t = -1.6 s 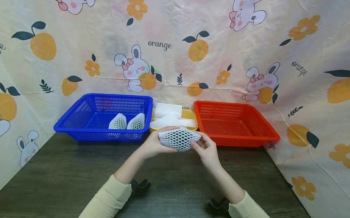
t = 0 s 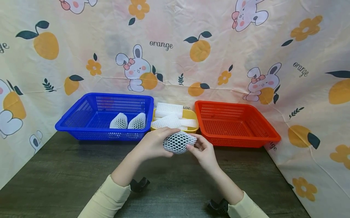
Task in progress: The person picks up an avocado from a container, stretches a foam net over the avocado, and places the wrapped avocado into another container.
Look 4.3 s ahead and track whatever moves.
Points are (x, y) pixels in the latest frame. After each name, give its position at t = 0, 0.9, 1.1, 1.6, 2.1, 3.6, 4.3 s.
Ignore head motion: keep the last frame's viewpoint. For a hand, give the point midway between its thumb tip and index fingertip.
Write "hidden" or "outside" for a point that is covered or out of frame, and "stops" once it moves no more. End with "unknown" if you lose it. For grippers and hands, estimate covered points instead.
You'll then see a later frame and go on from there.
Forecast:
avocado in white foam net: (178, 142) (174, 142) (171, 141) (160, 135) (146, 129) (114, 113) (106, 110)
left hand: (177, 143) (172, 143) (169, 142) (158, 136) (143, 130) (110, 115) (103, 108)
right hand: (186, 141) (189, 140) (192, 137) (200, 133) (206, 131) (206, 135) (206, 135)

